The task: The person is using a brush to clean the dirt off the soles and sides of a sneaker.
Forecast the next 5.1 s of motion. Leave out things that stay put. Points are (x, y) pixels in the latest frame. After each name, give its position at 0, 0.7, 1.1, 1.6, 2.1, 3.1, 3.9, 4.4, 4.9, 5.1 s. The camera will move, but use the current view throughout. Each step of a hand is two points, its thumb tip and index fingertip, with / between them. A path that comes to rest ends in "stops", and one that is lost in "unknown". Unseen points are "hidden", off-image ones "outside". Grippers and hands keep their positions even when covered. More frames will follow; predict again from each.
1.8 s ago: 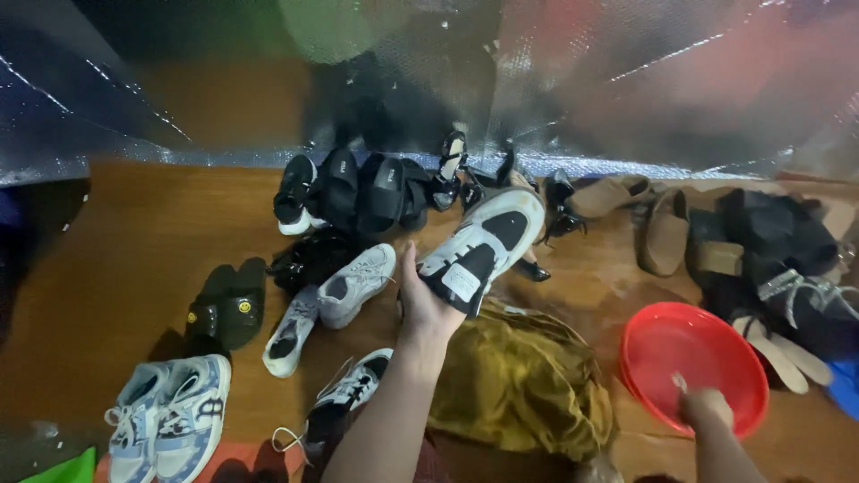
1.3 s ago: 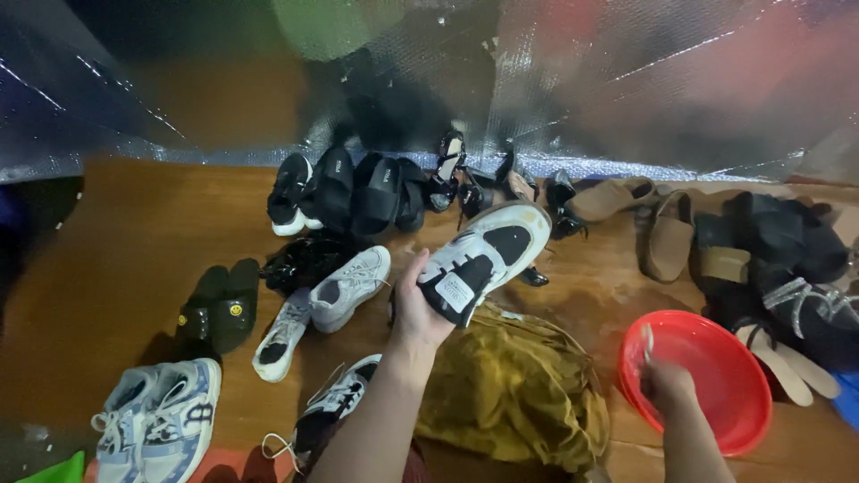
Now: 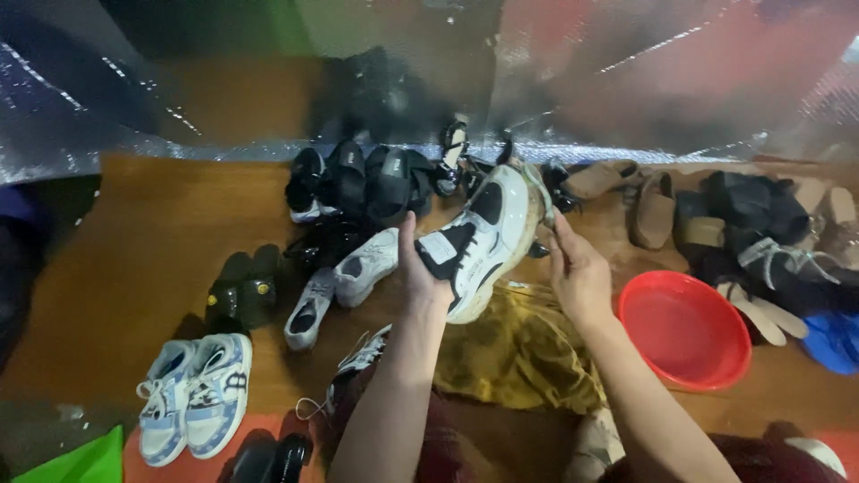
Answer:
white and black chunky sneaker: (483, 239) (482, 249) (479, 245) (496, 233) (494, 222) (479, 254) (491, 248) (494, 255) stops
pale green toothbrush: (545, 201) (529, 255) (521, 274) (545, 257) (499, 270) (506, 246) (514, 248) (529, 233) (502, 254) (521, 232)
left hand: (407, 209)/(434, 213) (422, 213)/(453, 221) (421, 209)/(444, 216) (432, 203)/(473, 210) (443, 211)/(471, 212) (427, 225)/(465, 229) (418, 225)/(466, 228) (427, 229)/(478, 233) (421, 232)/(469, 238) (420, 227)/(466, 232)
right hand: (549, 252)/(549, 219) (534, 299)/(533, 265) (520, 323)/(522, 294) (541, 299)/(540, 256) (511, 315)/(502, 268) (541, 297)/(520, 256) (555, 309)/(528, 254) (547, 289)/(532, 241) (539, 305)/(519, 268) (545, 302)/(528, 251)

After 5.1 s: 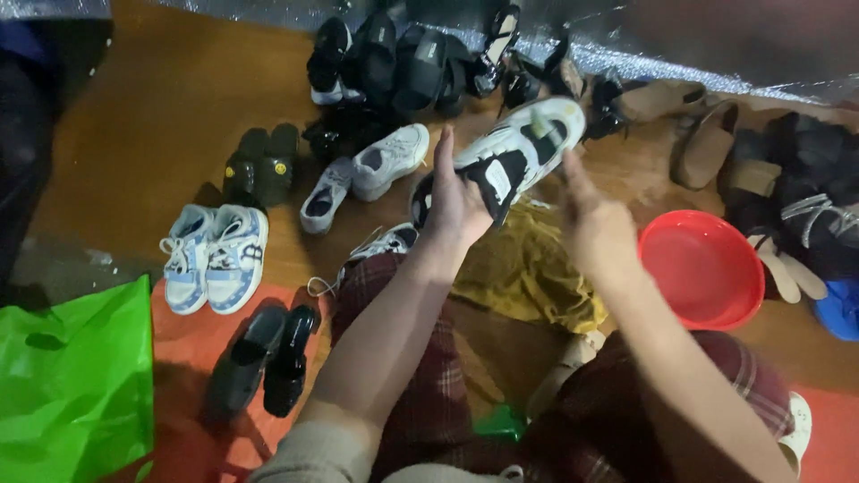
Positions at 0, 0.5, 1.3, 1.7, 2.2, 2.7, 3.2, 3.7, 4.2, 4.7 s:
white and black chunky sneaker: (510, 161) (515, 155) (501, 151) (518, 145) (509, 154) (495, 136) (513, 136) (493, 134) (510, 137) (513, 144)
pale green toothbrush: (553, 137) (546, 137) (502, 167) (552, 132) (534, 150) (505, 178) (489, 178) (487, 178) (546, 176) (527, 197)
left hand: (440, 112)/(491, 130) (458, 115)/(490, 129) (480, 101)/(471, 126) (428, 103)/(476, 120) (442, 85)/(482, 114) (414, 110)/(467, 114) (443, 112)/(487, 120) (419, 109)/(464, 113) (436, 95)/(475, 116) (489, 107)/(497, 115)
right hand: (562, 219)/(556, 160) (555, 204)/(544, 158) (529, 226)/(514, 172) (564, 204)/(553, 154) (563, 210)/(548, 163) (518, 242)/(522, 195) (502, 236)/(499, 191) (511, 259)/(509, 199) (529, 228)/(550, 179) (520, 234)/(529, 193)

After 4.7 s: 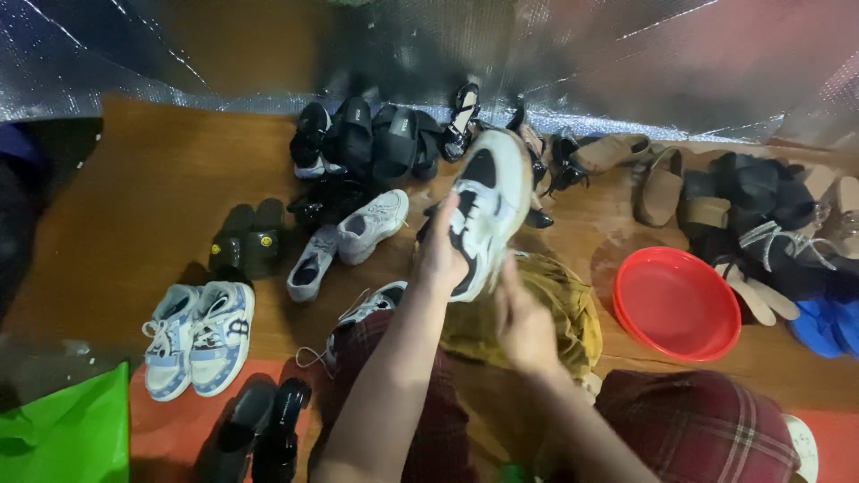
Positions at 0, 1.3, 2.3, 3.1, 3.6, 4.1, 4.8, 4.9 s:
white and black chunky sneaker: (486, 211) (486, 238) (478, 227) (484, 220) (469, 214) (468, 210) (460, 209) (461, 215)
pale green toothbrush: (505, 255) (535, 212) (530, 223) (635, 267) (632, 301) (630, 331) (606, 258) (588, 239)
left hand: (462, 181)/(469, 186) (473, 191)/(478, 202) (450, 181)/(466, 194) (438, 180)/(450, 191) (422, 196)/(449, 195) (414, 191)/(442, 188) (395, 176)/(437, 181) (396, 174)/(441, 181)
right hand: (502, 289)/(506, 252) (530, 263)/(540, 223) (521, 278)/(535, 237) (598, 293)/(623, 278) (635, 335)/(636, 340) (626, 323)/(633, 338) (625, 270)/(623, 277) (615, 247)/(616, 260)

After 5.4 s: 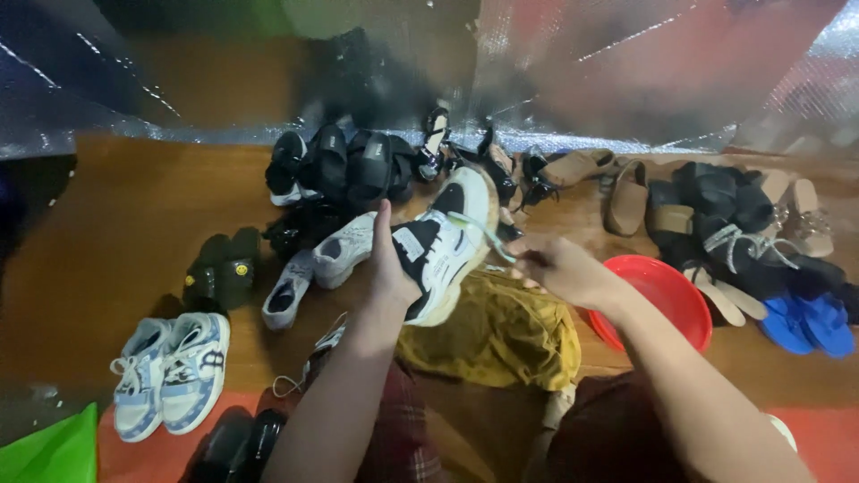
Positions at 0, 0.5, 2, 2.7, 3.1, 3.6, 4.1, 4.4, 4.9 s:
white and black chunky sneaker: (448, 244) (442, 252) (438, 248) (454, 234) (458, 232) (452, 232) (426, 242) (424, 234) (431, 246)
pale green toothbrush: (486, 235) (467, 235) (464, 207) (583, 374) stops
dark plaid cloth: hidden hidden hidden (661, 440) (644, 452) (613, 273) (434, 236) (454, 284) (437, 172)
left hand: (384, 200)/(422, 208) (389, 201)/(417, 215) (388, 201)/(393, 229) (385, 200)/(418, 208) (397, 207)/(431, 219) (417, 221)/(435, 218) (400, 234)/(420, 228) (401, 211)/(414, 215) (421, 200)/(431, 205)
right hand: (516, 268)/(505, 263) (501, 266)/(488, 252) (506, 241)/(488, 215) (627, 454)/(626, 435) (630, 480)/(636, 465) (635, 254)/(630, 231) (455, 240)/(460, 216) (465, 282)/(469, 266) (436, 195)/(446, 151)

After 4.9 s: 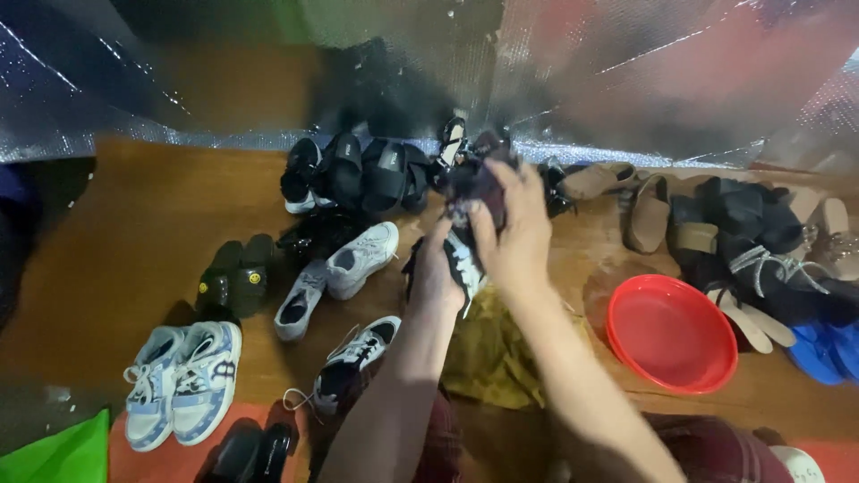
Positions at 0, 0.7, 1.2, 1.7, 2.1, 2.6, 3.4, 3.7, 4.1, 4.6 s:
white and black chunky sneaker: (463, 258) (461, 256) (479, 232) (442, 259) (476, 234) (455, 262) (471, 244) (476, 225) (466, 223) (456, 236)
dark plaid cloth: (481, 185) (507, 200) (489, 294) (522, 191) (502, 261) (524, 196) (488, 249) (564, 219) (466, 246) (497, 303)
left hand: (455, 210)/(464, 215) (423, 197)/(459, 206) (424, 188)/(467, 201) (516, 248)/(499, 237) (523, 250)/(513, 239) (475, 271)/(475, 257) (518, 247)/(522, 228) (493, 219)/(493, 213) (404, 191)/(456, 202) (380, 209)/(434, 193)
right hand: (477, 209)/(491, 164) (517, 210)/(525, 178) (499, 300)/(496, 278) (510, 209)/(501, 191) (453, 294)/(443, 285) (514, 220)/(500, 218) (476, 274)/(464, 259) (574, 226)/(578, 202) (474, 276)/(470, 249) (461, 341)/(506, 278)

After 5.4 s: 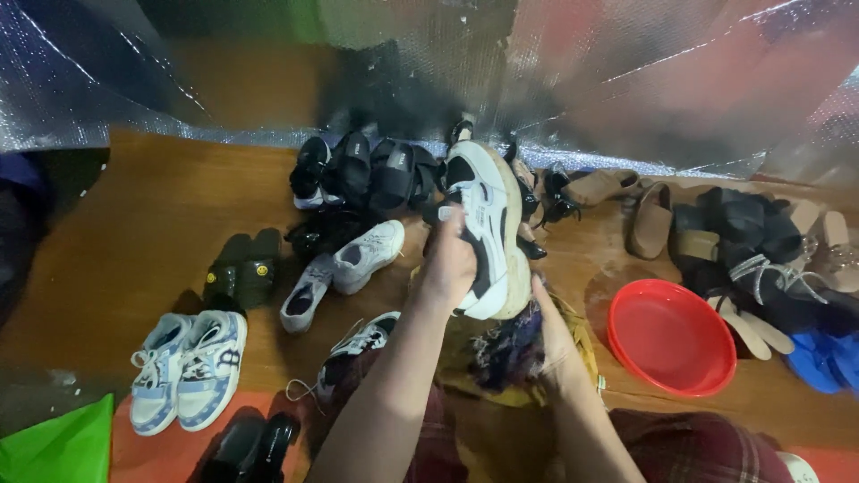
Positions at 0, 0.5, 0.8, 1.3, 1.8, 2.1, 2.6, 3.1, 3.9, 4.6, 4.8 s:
white and black chunky sneaker: (486, 231) (500, 242) (471, 202) (460, 210) (446, 197) (447, 209) (446, 195) (482, 224) (453, 247) (467, 236) (473, 227)
dark plaid cloth: (510, 346) (565, 194) (514, 249) (567, 258) (510, 243) (525, 275) (498, 294) (511, 325) (507, 233) (506, 216) (504, 292)
left hand: (451, 188)/(471, 198) (497, 224)/(487, 221) (460, 214)/(460, 219) (440, 196)/(439, 200) (441, 199)/(437, 202) (429, 196)/(431, 198) (418, 190)/(425, 194) (505, 220)/(486, 233) (467, 203)/(481, 217) (452, 205)/(459, 207) (429, 195)/(441, 199)
right hand: (536, 271)/(502, 281) (545, 198)/(574, 156) (492, 281)/(489, 242) (568, 239)/(586, 233) (487, 275)/(487, 247) (517, 278)/(532, 260) (493, 303)/(494, 286) (558, 237)/(524, 255) (472, 265)/(466, 240) (499, 253)/(500, 212) (509, 301)/(505, 277)

